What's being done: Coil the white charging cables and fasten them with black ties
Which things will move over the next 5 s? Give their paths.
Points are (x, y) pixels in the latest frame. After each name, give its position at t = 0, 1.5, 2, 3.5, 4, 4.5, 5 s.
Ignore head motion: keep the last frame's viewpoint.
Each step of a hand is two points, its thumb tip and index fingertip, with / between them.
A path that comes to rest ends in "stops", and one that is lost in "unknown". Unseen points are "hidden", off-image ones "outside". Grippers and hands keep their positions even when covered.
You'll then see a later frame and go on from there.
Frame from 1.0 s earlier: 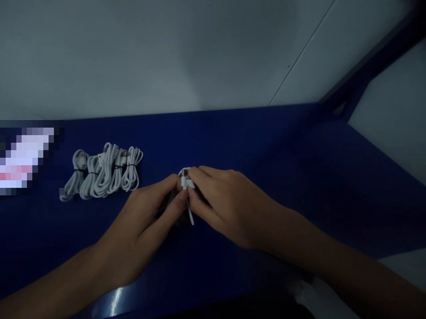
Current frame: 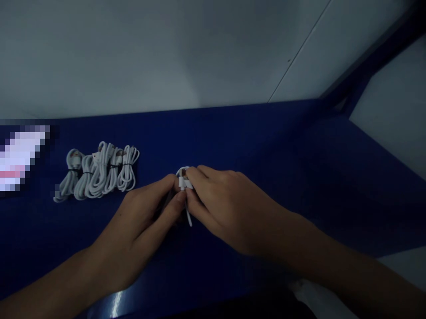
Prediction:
right hand: (189, 196)/(192, 202) (188, 197)/(189, 199) (188, 197)/(189, 200) (191, 202)/(194, 209) (192, 201)/(194, 209) (194, 200)/(196, 213) (202, 206)/(194, 208)

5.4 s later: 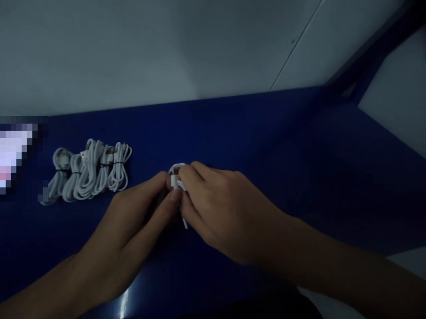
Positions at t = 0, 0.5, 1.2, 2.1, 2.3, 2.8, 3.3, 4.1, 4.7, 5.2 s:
white charging cable: (180, 189) (173, 192) (171, 183) (176, 184) (177, 185) (171, 190) (171, 192) (171, 194) (173, 194) (174, 195)
left hand: (184, 196)/(178, 216) (176, 186)/(176, 205) (165, 187)/(181, 169) (170, 182)/(179, 195) (176, 190)/(176, 179) (169, 179)/(177, 178) (174, 184)/(180, 184) (173, 182)/(180, 186) (172, 182)/(176, 185) (173, 179)/(182, 186)
right hand: (182, 195)/(179, 196) (176, 183)/(189, 201) (178, 154)/(173, 188) (180, 150)/(196, 193) (176, 153)/(198, 200) (174, 168)/(188, 209) (169, 171)/(181, 214) (168, 174)/(180, 213) (168, 177)/(174, 209) (183, 163)/(186, 205)

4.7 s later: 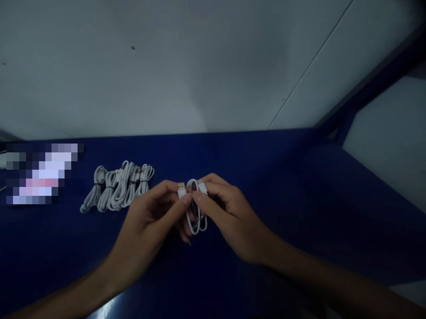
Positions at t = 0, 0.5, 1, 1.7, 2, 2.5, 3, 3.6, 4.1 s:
white charging cable: (195, 206) (197, 207) (197, 206) (197, 207) (196, 208) (196, 209) (196, 210) (195, 218) (195, 218)
left hand: (196, 197)/(197, 200) (197, 195)/(202, 201) (194, 197)/(207, 206) (194, 195)/(206, 199) (192, 194)/(206, 198) (191, 192)/(205, 202) (190, 192)/(204, 202) (192, 192)/(197, 210) (193, 193)/(198, 211)
right hand: (192, 193)/(194, 219) (205, 183)/(205, 216) (203, 181)/(206, 218) (203, 182)/(209, 216) (201, 181)/(207, 217) (201, 183)/(206, 218) (199, 185)/(204, 219) (192, 198)/(192, 226) (191, 199)/(192, 227)

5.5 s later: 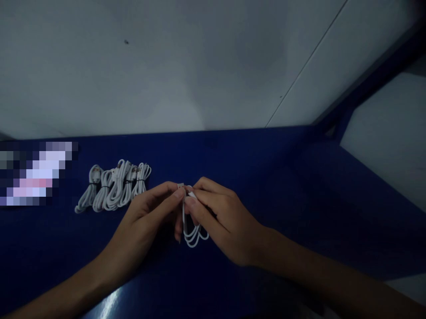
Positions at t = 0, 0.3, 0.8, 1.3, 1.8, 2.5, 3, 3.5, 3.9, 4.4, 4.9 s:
white charging cable: (191, 218) (190, 220) (191, 223) (192, 225) (192, 226) (192, 226) (193, 228) (195, 231) stops
left hand: (188, 191)/(191, 211) (187, 192)/(193, 205) (190, 193)/(194, 201) (191, 196)/(193, 205) (190, 196)/(193, 205) (191, 195)/(194, 202) (193, 198)/(197, 203) (192, 200)/(198, 206) stops
right hand: (187, 199)/(187, 225) (186, 203)/(184, 226) (185, 209)/(183, 229) (183, 212)/(184, 230) (184, 211)/(185, 231) (184, 212)/(186, 231) (183, 216)/(188, 227) stops

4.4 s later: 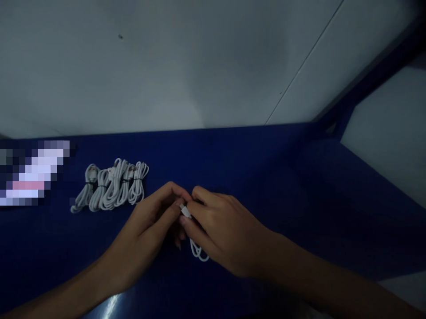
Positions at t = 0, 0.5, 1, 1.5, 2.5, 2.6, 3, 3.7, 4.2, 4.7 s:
left hand: (188, 200)/(194, 206) (189, 201)/(195, 208) (187, 201)/(195, 207) (188, 200)/(197, 207) (193, 204)/(197, 212) (194, 204)/(198, 212) (193, 204)/(196, 212) (193, 204)/(198, 211) (192, 205)/(196, 213) (192, 208)/(199, 214)
right hand: (180, 217)/(190, 229) (180, 218)/(189, 230) (181, 218)/(190, 230) (187, 220)/(191, 229) (191, 227)/(193, 234) (191, 225)/(192, 234) (191, 227)/(193, 233) (189, 227)/(192, 233) (190, 227)/(192, 233) (195, 232)/(197, 237)

